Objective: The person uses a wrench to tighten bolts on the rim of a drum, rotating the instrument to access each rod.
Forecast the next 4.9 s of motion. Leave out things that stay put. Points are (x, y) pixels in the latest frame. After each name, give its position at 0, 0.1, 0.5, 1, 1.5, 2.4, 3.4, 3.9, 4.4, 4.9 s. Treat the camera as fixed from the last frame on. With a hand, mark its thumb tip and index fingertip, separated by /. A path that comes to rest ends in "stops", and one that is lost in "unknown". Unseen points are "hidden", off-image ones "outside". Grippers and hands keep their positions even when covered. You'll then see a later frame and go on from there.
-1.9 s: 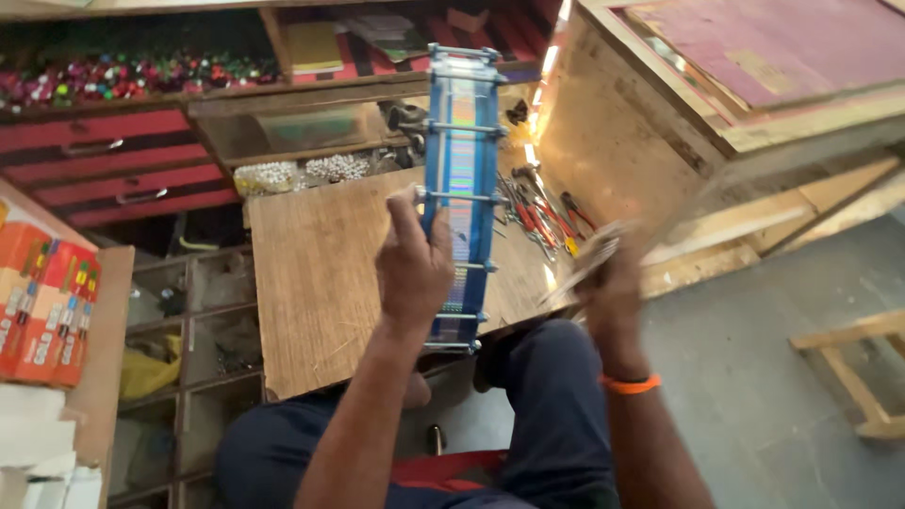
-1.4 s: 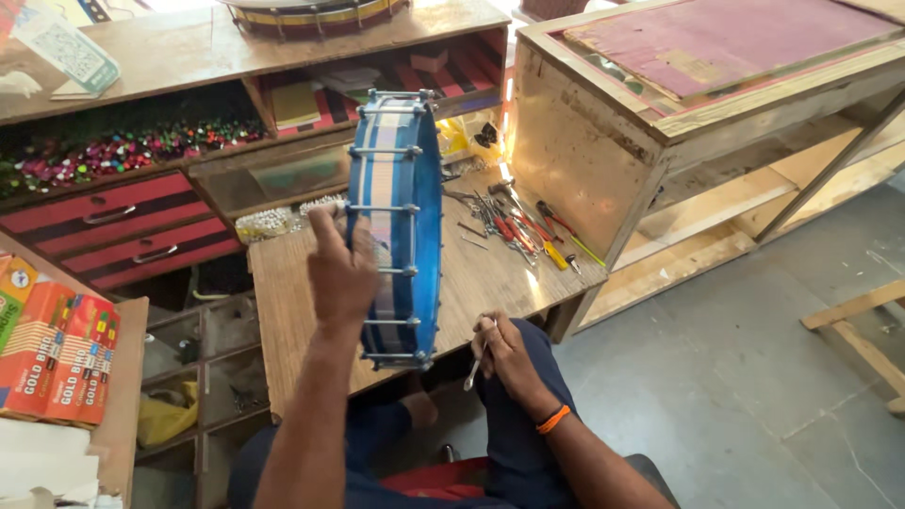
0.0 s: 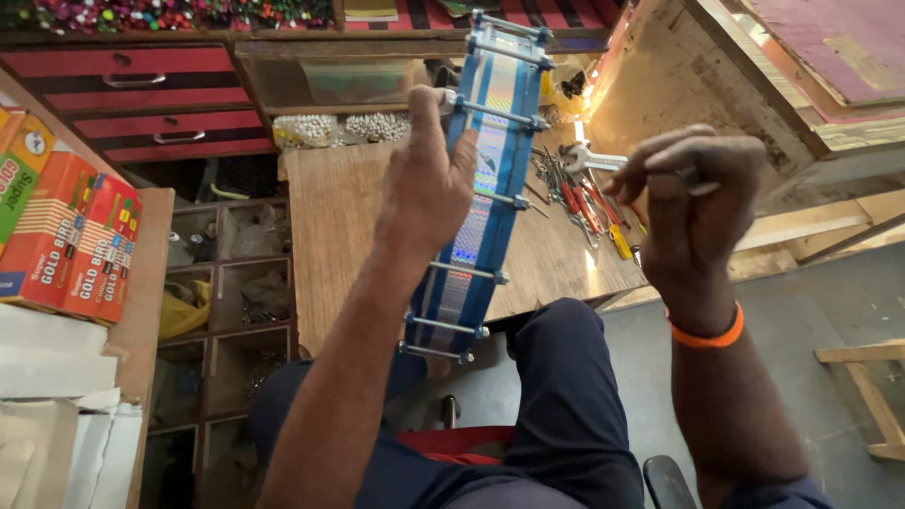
blue snare drum with metal rods: (481, 191) (480, 189) (482, 187) (484, 187) (495, 190) (491, 179) (495, 175) (491, 168) stops
silver open-ended wrench: (633, 168) (617, 155) (581, 153) (539, 156) (572, 88) (527, 340) (585, 254) (592, 155) (568, 127) (606, 133)
left hand: (473, 123)/(446, 97) (469, 134)/(440, 102) (469, 143)/(438, 107) (475, 150)/(443, 104) (482, 137)/(451, 100) (447, 128)/(456, 130) (475, 149)/(443, 127) stops
right hand: (662, 164)/(677, 159) (632, 146)/(649, 138) (577, 153)/(587, 151) (504, 225)/(540, 207) outside/(598, 13) (516, 281)/(502, 279) (607, 218)/(586, 219) (603, 159)/(609, 163) (573, 91)/(580, 104) (663, 124)/(665, 123)

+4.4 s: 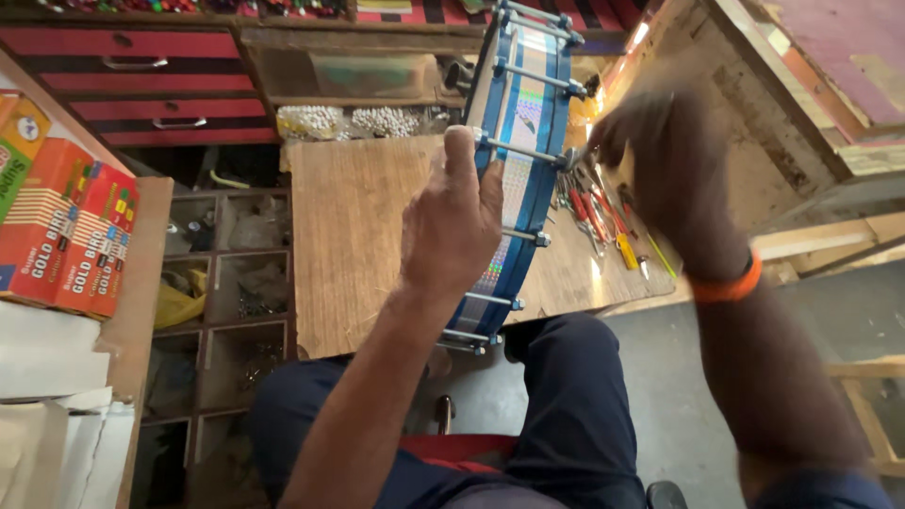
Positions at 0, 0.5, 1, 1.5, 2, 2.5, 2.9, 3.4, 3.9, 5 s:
silver open-ended wrench: (597, 144) (640, 155) (575, 206) (601, 102) (615, 200) (576, 202) (611, 98) (607, 194) (568, 216) (540, 355)
right hand: (605, 108)/(611, 121) (703, 150)/(703, 148) (571, 247)/(569, 253) (617, 48)/(615, 51) (625, 209)/(635, 212) (551, 262)/(562, 251) (642, 22)/(633, 41) (597, 208)/(618, 209) (546, 251)/(544, 265) (533, 342)/(529, 311)

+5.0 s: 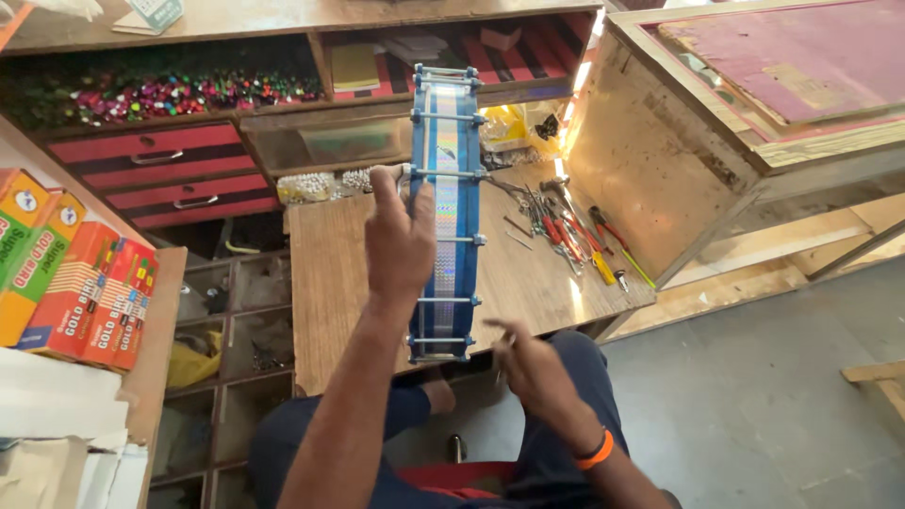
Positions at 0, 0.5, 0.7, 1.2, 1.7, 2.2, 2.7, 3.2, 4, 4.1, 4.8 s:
silver open-ended wrench: (505, 356) (476, 340) hidden hidden hidden hidden (571, 240) (507, 192) (512, 143) (501, 184) (502, 243)
left hand: (424, 183)/(403, 171) (393, 214)/(396, 203) (403, 228)/(402, 215) (438, 241)/(410, 228) (438, 240)/(413, 228) (425, 218)/(399, 207) (422, 193)/(390, 175) (420, 195)/(392, 176) (425, 200)/(397, 186) (424, 201)/(394, 183) (432, 201)/(398, 184)
right hand: (496, 344)/(490, 318) (466, 346)/(472, 332) (467, 345)/(471, 329) (467, 343)/(469, 326) (467, 346)/(467, 329) (458, 346)/(460, 327) (591, 229)/(592, 227) (515, 189)/(517, 187) (516, 113)/(513, 134) (503, 154)/(495, 173) (511, 270)/(503, 302)

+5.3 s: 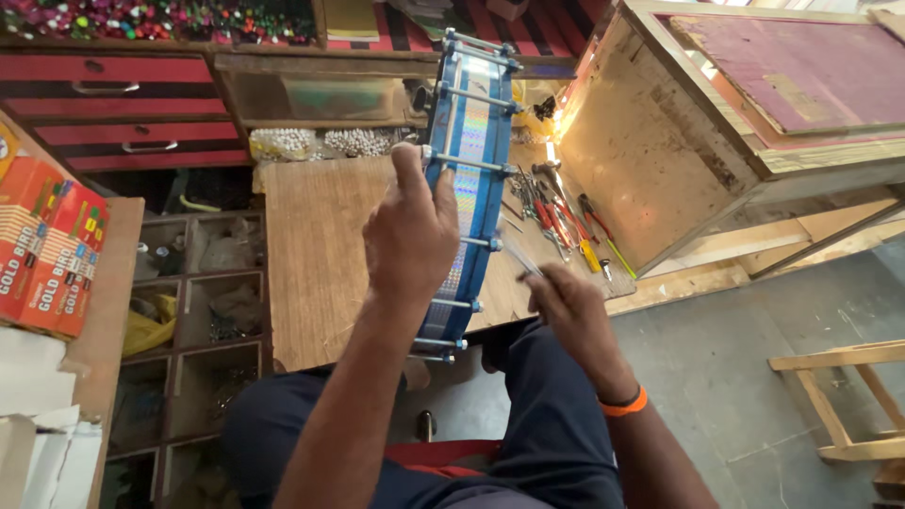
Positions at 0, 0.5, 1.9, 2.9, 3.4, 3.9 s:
silver open-ended wrench: (526, 262) (538, 275) (529, 107) (521, 203) (533, 104) (555, 182)
right hand: (531, 276)/(523, 279) (552, 256)/(548, 256) (543, 30)/(531, 41) (493, 265)/(509, 257) (530, 36)/(527, 51) (580, 185)/(588, 185)

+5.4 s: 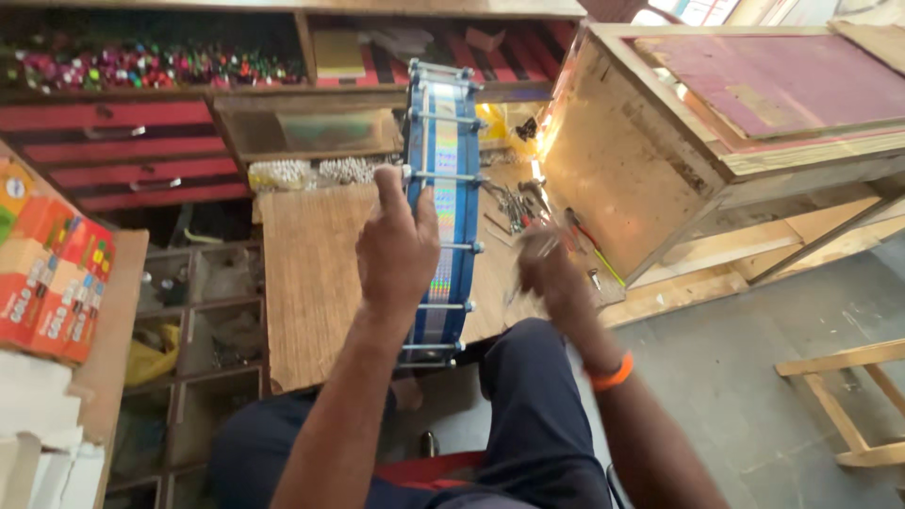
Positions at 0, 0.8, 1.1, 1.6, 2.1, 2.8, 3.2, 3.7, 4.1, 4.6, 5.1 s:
blue snare drum with metal rods: (443, 212) (410, 213) (410, 211) (435, 204) (444, 206) (431, 187) (426, 186) (430, 188) (439, 185) (450, 183) (449, 186)
silver open-ended wrench: (526, 271) hidden hidden hidden hidden (523, 232) (486, 231) (503, 196) (493, 221) (499, 260) (501, 242)
small silver wrench: hidden (396, 165) (368, 169) (393, 235) hidden hidden hidden hidden hidden hidden hidden
left hand: (428, 190)/(397, 172) (402, 169)/(396, 178) (369, 174)/(361, 169) (393, 242)/(394, 228) (431, 250)/(402, 233) (421, 214)/(395, 201) (420, 215)/(394, 205) (422, 224)/(395, 207) (426, 224)/(398, 207) (429, 221)/(404, 199) (435, 210)/(411, 193)
right hand: (536, 252)/(525, 231) (434, 365)/(433, 346) (439, 362)/(438, 344) (443, 360)/(449, 359) (449, 363)/(456, 358) (541, 234)/(551, 228) (494, 236)/(496, 239) (526, 169)/(531, 162) (488, 204)/(475, 187) (501, 308)/(494, 321) (499, 285)/(501, 260)

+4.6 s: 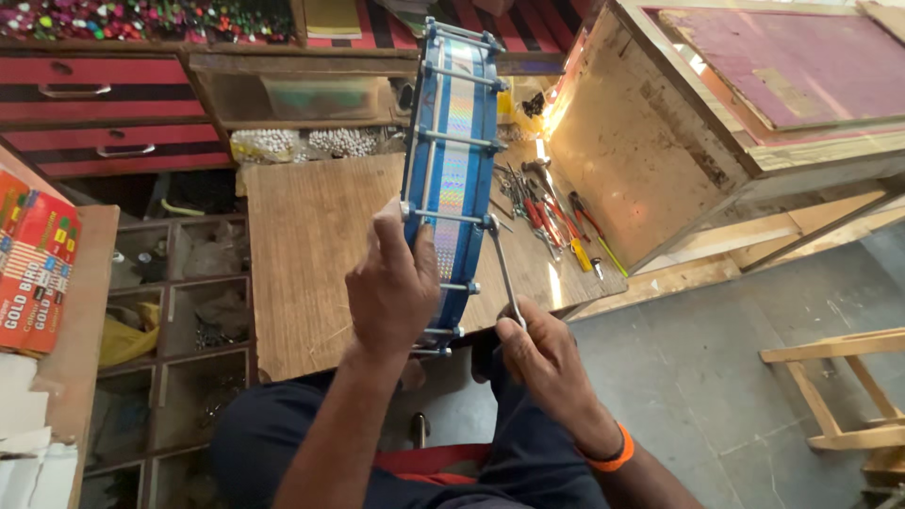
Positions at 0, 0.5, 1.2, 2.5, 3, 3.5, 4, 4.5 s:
blue snare drum with metal rods: (452, 187) (452, 190) (452, 190) (437, 206) (421, 189) (416, 191) (418, 192) (424, 186)
silver open-ended wrench: (505, 271) (510, 256) (500, 255) (618, 200) (544, 207) (516, 213) (486, 224) (502, 129)
left hand: (427, 230)/(399, 205) (435, 218)/(407, 198) (432, 221)/(405, 201) (423, 199)/(389, 179) (403, 184)/(370, 171) (420, 195)/(381, 182) (420, 200)/(382, 185) (421, 196)/(389, 181)
right hand: (506, 326)/(498, 339) (507, 305)/(509, 276) (488, 287)/(488, 274) (644, 159)/(648, 138) (581, 203)/(582, 215) (529, 229)/(535, 239) (466, 283)/(466, 289) (514, 60)/(506, 77)

